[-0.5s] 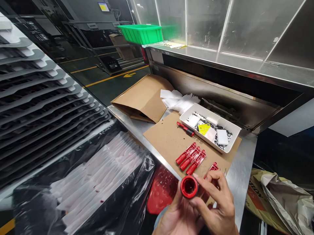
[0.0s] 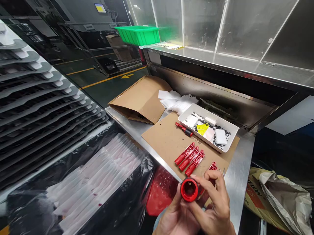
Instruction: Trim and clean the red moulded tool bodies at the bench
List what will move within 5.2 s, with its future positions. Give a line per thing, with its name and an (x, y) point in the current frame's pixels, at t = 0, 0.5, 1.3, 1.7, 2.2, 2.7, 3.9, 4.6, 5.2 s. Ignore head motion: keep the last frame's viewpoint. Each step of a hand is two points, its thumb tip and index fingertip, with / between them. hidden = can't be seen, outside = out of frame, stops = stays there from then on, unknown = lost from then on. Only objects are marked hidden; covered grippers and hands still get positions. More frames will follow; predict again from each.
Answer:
red tool body with black collar: (189, 190) (185, 197) (171, 181) (167, 170) (174, 168) (172, 171) (172, 185) (178, 182) (184, 186)
metal nail clipper: (224, 173) (224, 169) (224, 164) (220, 174) (200, 184) (192, 192) (226, 207) (224, 181) hidden
right hand: (187, 196)/(192, 178) (205, 186)/(204, 165) (224, 164)/(225, 158) (223, 180)/(227, 172) (201, 190)/(207, 182) (190, 203)/(200, 193) (227, 217)/(233, 208) (221, 181)/(223, 178) (197, 215)/(197, 217)

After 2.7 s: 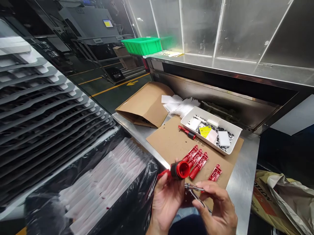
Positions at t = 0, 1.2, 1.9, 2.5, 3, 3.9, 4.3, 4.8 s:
red tool body with black collar: (176, 172) (175, 185) (181, 183) (187, 186) (188, 179) (182, 183) (184, 182) (184, 180)
metal nail clipper: (194, 191) (224, 204) (230, 184) hidden hidden hidden hidden hidden
left hand: (169, 175)/(176, 164) (169, 190)/(170, 171) (175, 174)/(188, 168) (186, 173)/(193, 173) (185, 171)/(190, 170) (189, 181)/(193, 176) (189, 178)/(194, 175) (190, 175)/(194, 172)
right hand: (193, 203)/(203, 193) (228, 215)/(234, 206) (226, 183)/(229, 180) (200, 215)/(200, 216) (200, 192)/(196, 193) (197, 195)/(198, 192) (197, 196)/(199, 192) (197, 189)/(198, 184)

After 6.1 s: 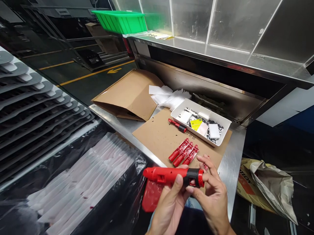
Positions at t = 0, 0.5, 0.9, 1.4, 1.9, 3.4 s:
red tool body with black collar: (173, 176) (174, 175) (174, 175) (170, 176) (169, 177) (175, 170)
left hand: (183, 176)/(182, 168) (183, 173)/(182, 166) (184, 173)/(184, 168) (186, 175)/(183, 163) (186, 176)/(183, 162) (178, 169)/(181, 162)
right hand: (188, 183)/(190, 185) (188, 181)/(190, 182) (190, 184)/(192, 184) (195, 179)/(193, 182) (195, 176)/(193, 179) (192, 186)/(196, 175)

